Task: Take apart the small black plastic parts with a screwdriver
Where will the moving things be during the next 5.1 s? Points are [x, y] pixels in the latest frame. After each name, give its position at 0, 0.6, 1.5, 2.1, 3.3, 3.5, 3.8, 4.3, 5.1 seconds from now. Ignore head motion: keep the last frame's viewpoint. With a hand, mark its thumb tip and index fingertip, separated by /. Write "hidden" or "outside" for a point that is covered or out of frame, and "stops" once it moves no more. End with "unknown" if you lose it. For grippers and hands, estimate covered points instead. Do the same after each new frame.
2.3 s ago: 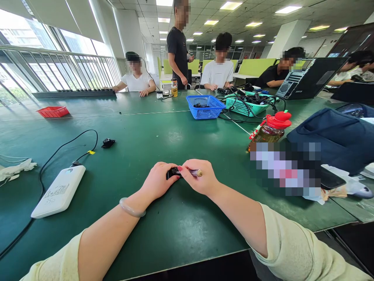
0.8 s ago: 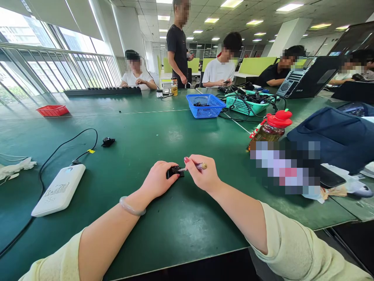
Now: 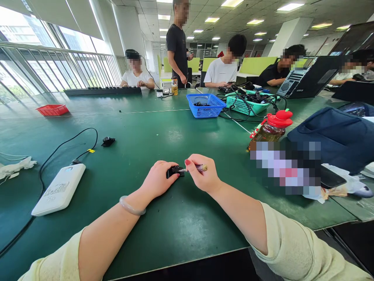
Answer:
small clear-handled screwdriver: [193, 168] [191, 163] [190, 164] [190, 165] [190, 164] [191, 165] [190, 165] [178, 194] [176, 197]
right hand: [185, 159]/[191, 174] [180, 159]/[192, 164] [185, 155]/[191, 164] [184, 157]/[190, 167] [183, 159]/[190, 168] [183, 158]/[189, 167] [183, 159]/[189, 168] [166, 191]/[176, 192] [168, 193]/[172, 195]

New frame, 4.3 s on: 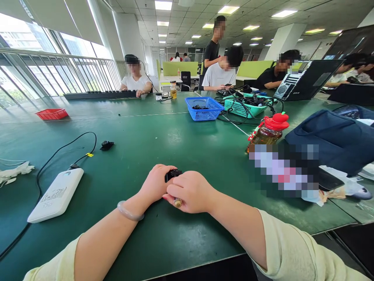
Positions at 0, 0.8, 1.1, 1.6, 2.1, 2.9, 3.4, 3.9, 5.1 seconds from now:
small clear-handled screwdriver: [176, 199] [174, 201] [178, 194] [188, 166] [183, 184] [188, 175] [190, 166] [191, 158] [188, 162]
right hand: [164, 195]/[175, 197] [166, 197]/[171, 200] [167, 188]/[174, 192] [183, 158]/[186, 166] [174, 183]/[181, 186] [181, 175]/[186, 181] [185, 163]/[188, 170] [189, 149]/[194, 153] [193, 150]/[196, 154]

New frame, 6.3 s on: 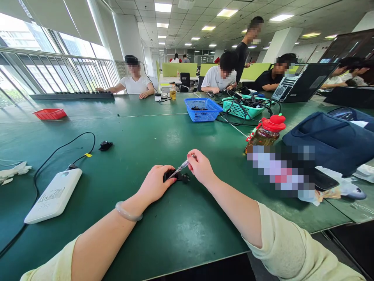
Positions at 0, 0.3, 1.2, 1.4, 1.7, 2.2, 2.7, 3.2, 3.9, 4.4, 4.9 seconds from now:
small black plastic insert with metal bits: [184, 179] [194, 174] hidden hidden hidden hidden hidden hidden hidden hidden hidden
right hand: [186, 154]/[188, 159] [193, 150]/[193, 155] [187, 160]/[187, 163] [187, 161]/[187, 164] [187, 163]/[187, 166] [183, 166]/[183, 168] [180, 163]/[183, 163] [183, 157]/[182, 149] [184, 159]/[180, 151] stops

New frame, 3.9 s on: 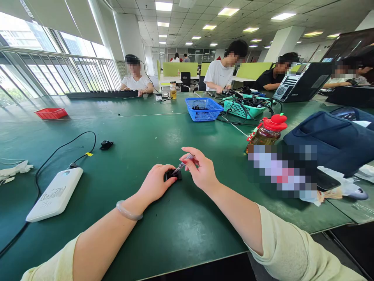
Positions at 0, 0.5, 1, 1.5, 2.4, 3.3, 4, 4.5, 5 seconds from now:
right hand: [185, 159]/[181, 151] [184, 160]/[179, 151] [186, 160]/[178, 149] [187, 160]/[179, 148] [179, 163]/[179, 151] [178, 165]/[177, 151] [184, 164]/[177, 150] [182, 162]/[178, 149] [186, 161]/[180, 150]

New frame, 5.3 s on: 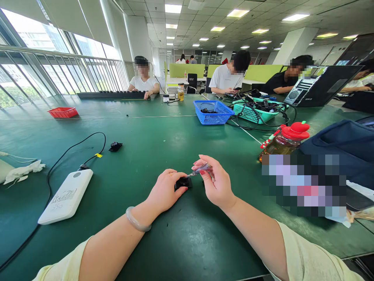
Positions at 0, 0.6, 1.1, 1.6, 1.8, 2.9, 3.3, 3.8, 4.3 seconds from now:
small clear-handled screwdriver: [199, 170] [196, 169] [214, 163] [221, 161] [221, 160] [206, 167] stops
small black plastic housing: [183, 183] [183, 181] [184, 182] [184, 182] [187, 183] [137, 167] [122, 163] [124, 158] [117, 169]
left hand: [183, 188]/[187, 178] [184, 185]/[187, 173] [174, 173]/[175, 164] [177, 182]/[173, 174] [180, 184]/[174, 173] [166, 177]/[169, 177] [125, 163]/[125, 159] [127, 159]/[131, 153] [111, 160]/[115, 158]
right hand: [203, 169]/[198, 158] [194, 169]/[192, 156] [215, 154]/[215, 145] [221, 152]/[219, 144] [221, 152]/[220, 144] [207, 162]/[206, 155] stops

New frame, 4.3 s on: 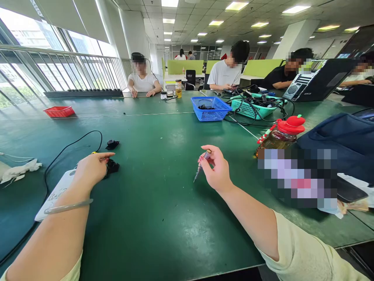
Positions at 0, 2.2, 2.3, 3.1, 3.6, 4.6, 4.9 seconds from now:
small black plastic housing: [112, 166] hidden hidden [117, 160] [119, 164] [179, 171] [175, 171]
right hand: [200, 158]/[201, 149] [200, 158]/[199, 150] [200, 158]/[199, 150] [199, 158]/[199, 150] [199, 158]/[199, 150] [192, 162]/[193, 153] [194, 165]/[196, 158]

